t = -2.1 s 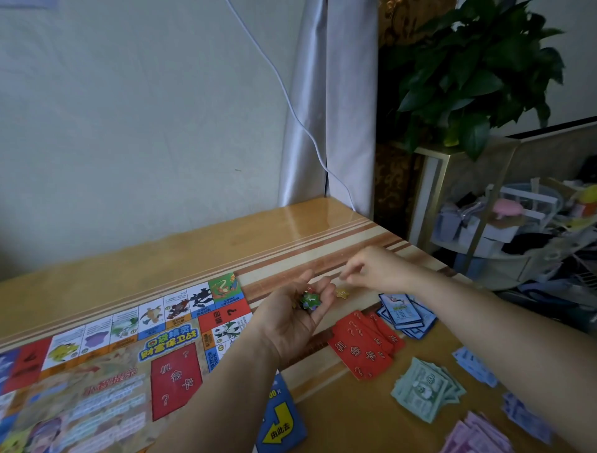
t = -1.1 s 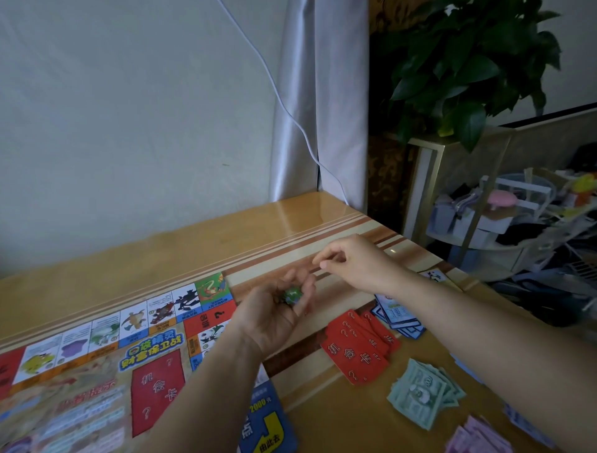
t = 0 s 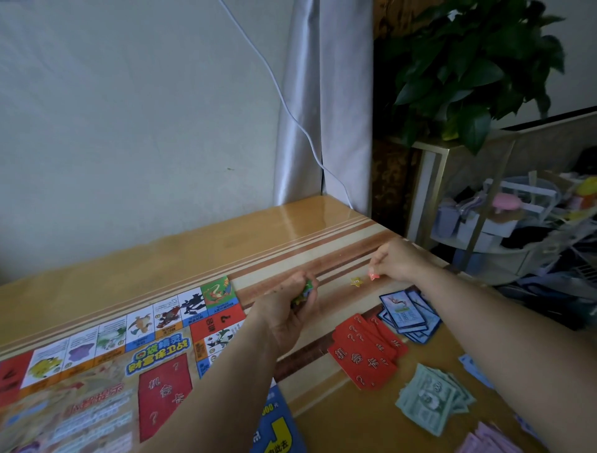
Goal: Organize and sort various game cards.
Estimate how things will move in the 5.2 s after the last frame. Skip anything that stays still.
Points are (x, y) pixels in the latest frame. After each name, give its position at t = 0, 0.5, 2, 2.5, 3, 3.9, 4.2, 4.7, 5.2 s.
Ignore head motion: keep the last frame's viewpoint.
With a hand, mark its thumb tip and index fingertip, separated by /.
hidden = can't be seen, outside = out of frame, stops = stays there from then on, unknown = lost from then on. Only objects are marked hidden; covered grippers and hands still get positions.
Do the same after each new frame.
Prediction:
handful of colored star tokens: (302, 294) (318, 302) (306, 300) (300, 295) (288, 297) (277, 305) (286, 303) (318, 290) (324, 298)
purple star token: hidden hidden (315, 287) (321, 270) (338, 294) stops
green star token: hidden hidden hidden hidden (294, 292) (308, 289) (310, 306) hidden hidden
red star token: hidden hidden hidden hidden hidden (283, 299) (295, 288) (368, 267) hidden
yellow star token: hidden hidden hidden hidden hidden hidden hidden (321, 286) (333, 285)
left hand: (307, 279)/(315, 277) (326, 281)/(331, 281) (316, 287)/(318, 279) (308, 274)/(313, 273) (291, 284)/(303, 274) (285, 290)/(294, 285) (293, 292)/(306, 284) (322, 276)/(335, 273) (333, 284)/(342, 281)
right hand: (368, 271)/(368, 271) (316, 284)/(323, 280) (310, 286)/(311, 281) (318, 268)/(321, 269) (333, 284)/(333, 286) (305, 283)/(306, 282) (299, 270)/(297, 273) (359, 263)/(360, 262) (329, 279)/(327, 277)

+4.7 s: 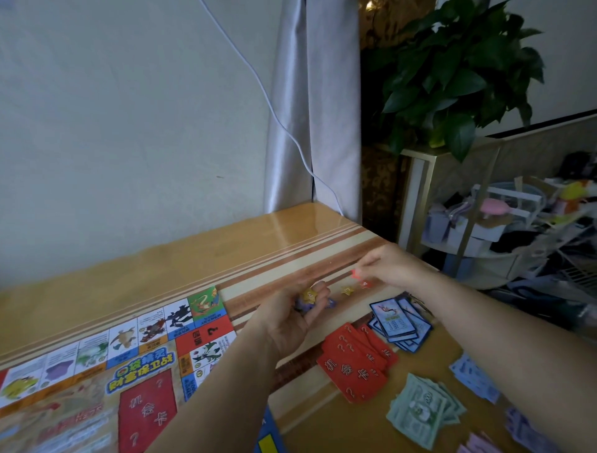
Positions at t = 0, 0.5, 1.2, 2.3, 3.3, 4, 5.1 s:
handful of colored star tokens: (307, 300) (313, 307) (312, 303) (331, 304) (301, 304) (296, 315) (281, 320)
yellow star token: (310, 295) (322, 294) (345, 290) hidden hidden hidden hidden
left hand: (311, 285)/(324, 282) (323, 293)/(331, 290) (318, 294)/(325, 288) (340, 290)/(351, 286) (305, 296)/(321, 289) (306, 308)/(319, 298) (291, 302)/(303, 298)
right hand: (349, 271)/(350, 269) (318, 288)/(316, 286) (343, 285)/(341, 284) (332, 282)/(334, 284) (310, 282)/(311, 284) (304, 298)/(301, 295) (286, 306)/(285, 300)

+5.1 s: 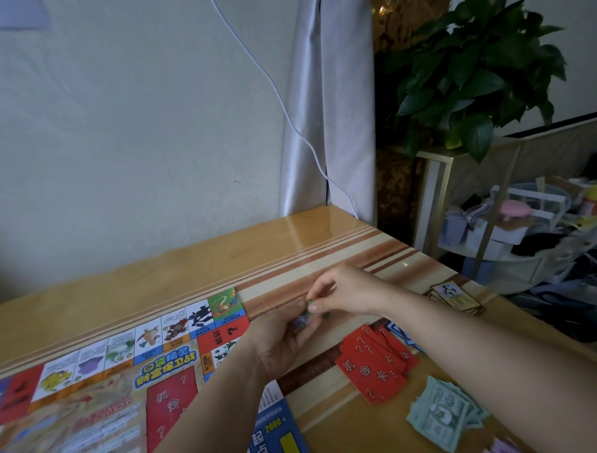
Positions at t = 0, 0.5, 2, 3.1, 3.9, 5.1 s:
handful of colored star tokens: (299, 320) (287, 316) (327, 313) (300, 319) (318, 322) (332, 304)
left hand: (309, 303)/(320, 299) (292, 314)/(309, 306) (338, 296)/(345, 298) (305, 301)/(320, 300) (328, 312)/(336, 305) (336, 293)/(347, 287)
right hand: (304, 307)/(303, 301) (307, 287)/(303, 285) (331, 292)/(325, 294) (302, 294)/(302, 294) (321, 301)/(318, 298) (328, 288)/(330, 287)

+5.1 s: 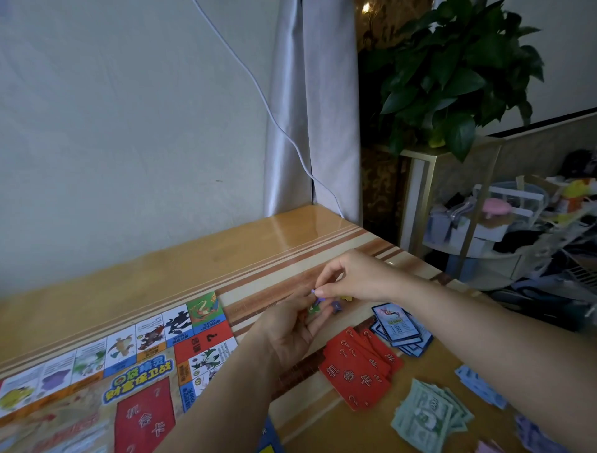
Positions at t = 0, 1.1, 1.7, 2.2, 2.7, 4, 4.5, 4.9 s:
handful of colored star tokens: (314, 307) (285, 325) (263, 328) (261, 326) (284, 324) (293, 315) (283, 315) (291, 310)
green star token: hidden (295, 321) (285, 303) hidden hidden hidden hidden hidden
red star token: hidden hidden hidden hidden hidden (305, 312) (372, 279) hidden
left hand: (319, 296)/(330, 289) (297, 305)/(315, 300) (273, 304)/(287, 299) (252, 302)/(286, 300) (278, 298)/(314, 302) (312, 321)/(329, 310) (294, 296)/(306, 287) (288, 293)/(320, 284)
right hand: (311, 291)/(313, 290) (288, 314)/(285, 305) (281, 300)/(283, 301) (272, 301)/(266, 289) (281, 322)/(273, 311) (303, 313)/(303, 310) (366, 279)/(364, 274) (323, 264)/(316, 259)

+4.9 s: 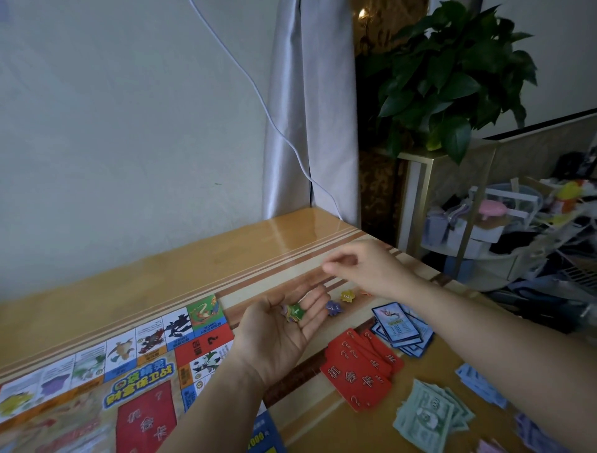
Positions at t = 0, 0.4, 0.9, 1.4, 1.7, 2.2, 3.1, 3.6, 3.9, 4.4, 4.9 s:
handful of colored star tokens: (293, 312) (294, 318) (281, 318) (265, 313) (271, 313) (268, 321) (285, 313) (311, 330) (300, 325) (301, 322) (296, 319)
green star token: (295, 311) (298, 309) (281, 306) (294, 324) (292, 319) (300, 320) hidden hidden hidden hidden hidden
red star token: hidden hidden hidden hidden hidden hidden (287, 302) (315, 307) (345, 275) (366, 290) hidden
purple star token: hidden hidden hidden hidden hidden hidden hidden hidden (305, 323) (307, 318) (313, 307)
left hand: (290, 295)/(321, 286) (301, 301)/(330, 296) (282, 314)/(297, 309) (268, 315)/(274, 308) (272, 311)/(278, 309) (274, 311)/(281, 306) (287, 306)/(305, 294) (320, 316)/(338, 308) (310, 316)/(330, 306) (307, 316)/(327, 310) (312, 297)/(331, 295)
right hand: (324, 266)/(317, 261) (295, 312)/(295, 306) (276, 300)/(282, 314) (290, 313)/(298, 323) (285, 318)/(291, 316) (291, 290)/(285, 289) (340, 266)/(337, 267) (313, 308)/(308, 302) (339, 274)/(341, 274) (338, 271)/(334, 268) (308, 301)/(309, 300)

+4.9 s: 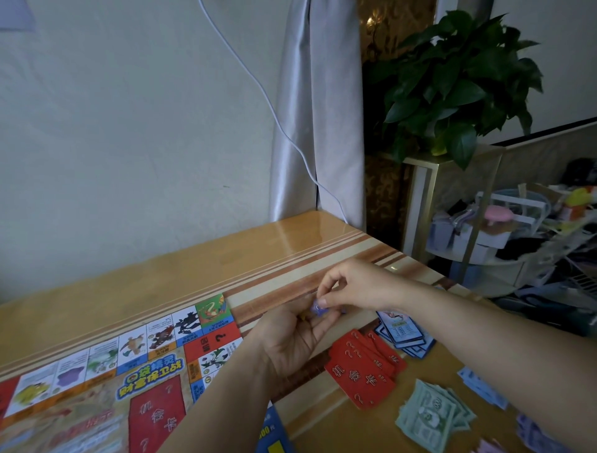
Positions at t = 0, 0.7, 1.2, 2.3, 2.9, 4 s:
yellow star token: hidden (294, 314) (330, 278) (358, 304) hidden hidden
purple star token: hidden hidden (327, 290) (337, 312) hidden hidden
left hand: (318, 297)/(336, 296) (285, 282)/(325, 291) (317, 288)/(324, 289) (294, 288)/(304, 285) outside unknown
right hand: (314, 301)/(315, 300) (291, 317)/(289, 304) (322, 285)/(324, 289) (317, 275)/(317, 276) outside unknown

